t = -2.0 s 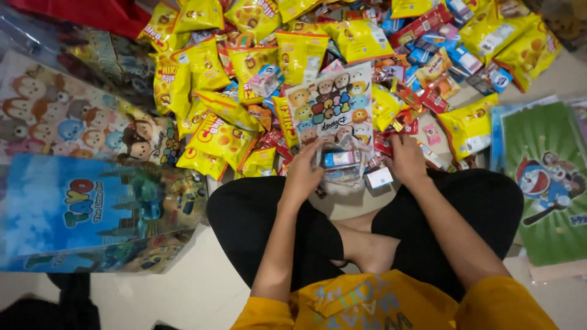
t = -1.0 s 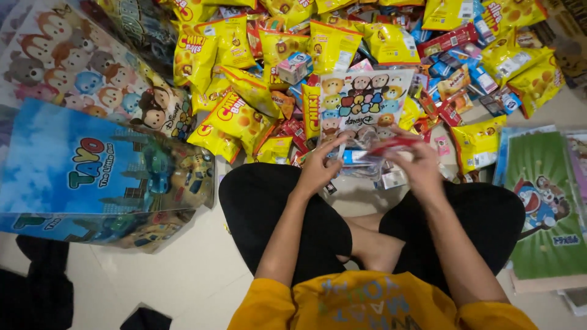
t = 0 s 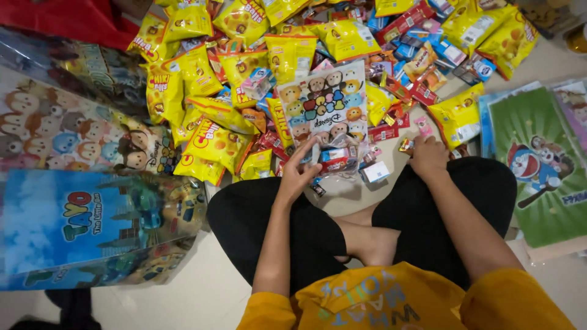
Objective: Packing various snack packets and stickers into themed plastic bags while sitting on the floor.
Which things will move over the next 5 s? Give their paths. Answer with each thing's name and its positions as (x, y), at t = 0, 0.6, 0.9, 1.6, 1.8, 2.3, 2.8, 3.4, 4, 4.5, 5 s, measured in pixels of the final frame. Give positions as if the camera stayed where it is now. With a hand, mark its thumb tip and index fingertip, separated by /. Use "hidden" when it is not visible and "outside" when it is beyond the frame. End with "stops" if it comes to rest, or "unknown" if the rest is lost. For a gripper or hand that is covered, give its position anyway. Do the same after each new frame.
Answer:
Disney Tsum Tsum plastic bag: (327, 116) (324, 116) (320, 111) stops
slim orange-red snack packet: (411, 139) (396, 127) (328, 154) (333, 149) (334, 148) (336, 145) (336, 145) (336, 145) (336, 145) hidden hidden
orange and cream wafer packet: (419, 60) (419, 60) (419, 60) (419, 60) (419, 60) (419, 60) (419, 60) (404, 92) (387, 127) (338, 155) (338, 155)
left hand: (321, 166)/(315, 138) (316, 167)/(315, 139) (312, 171)/(315, 139) (306, 168)/(311, 136) (307, 169)/(311, 137) (310, 168)/(309, 140) (321, 166)/(314, 141) (325, 161)/(321, 140) (316, 166)/(315, 138) (313, 169)/(311, 139) (314, 161)/(315, 138)
right hand: (410, 157)/(418, 142) (401, 124)/(397, 107) (323, 165)/(326, 156) (332, 154)/(325, 150) (334, 151)/(327, 141) (428, 113)/(419, 103) (404, 127)/(397, 119) (413, 67)/(408, 50) (387, 128)/(395, 108) (368, 137)/(353, 133) (461, 116)/(459, 105)

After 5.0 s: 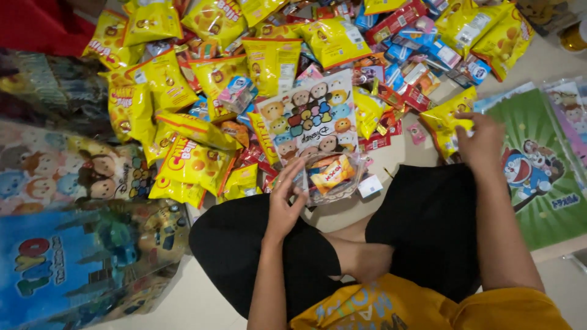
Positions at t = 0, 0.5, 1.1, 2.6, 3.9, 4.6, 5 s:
Disney Tsum Tsum plastic bag: (312, 128) (313, 127) (313, 130) (299, 140) (302, 136) (305, 131) (308, 128)
small pink candy packet: (415, 134) (410, 124) hidden hidden hidden (303, 171) (303, 171)
left hand: (305, 187)/(305, 162) (309, 190)/(305, 161) (308, 192)/(302, 161) (288, 183)/(286, 171) (290, 183)/(290, 172) (289, 182)/(290, 168) (287, 180)/(289, 168)
right hand: (458, 127)/(456, 115) (409, 146)/(408, 136) (402, 158)/(407, 160) (322, 228)/(317, 218) (329, 169)/(312, 159) (367, 143)/(362, 129) (452, 126)/(460, 129)

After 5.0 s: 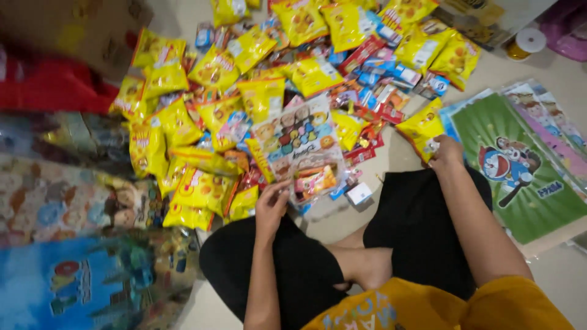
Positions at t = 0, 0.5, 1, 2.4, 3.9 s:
Disney Tsum Tsum plastic bag: (301, 145) (305, 142) (304, 145) (292, 141) (254, 141)
yellow Chiki Balls snack bag: (423, 128) (423, 126) (411, 117) (323, 162) hidden
left hand: (287, 192)/(289, 181) (288, 190)/(288, 182) (288, 193)/(289, 186) (285, 193)/(281, 181) (141, 141)/(133, 96)
right hand: (433, 135)/(442, 137) (435, 126)/(448, 141) (409, 127)/(414, 127) (328, 182)/(331, 157) (358, 81)/(294, 34)

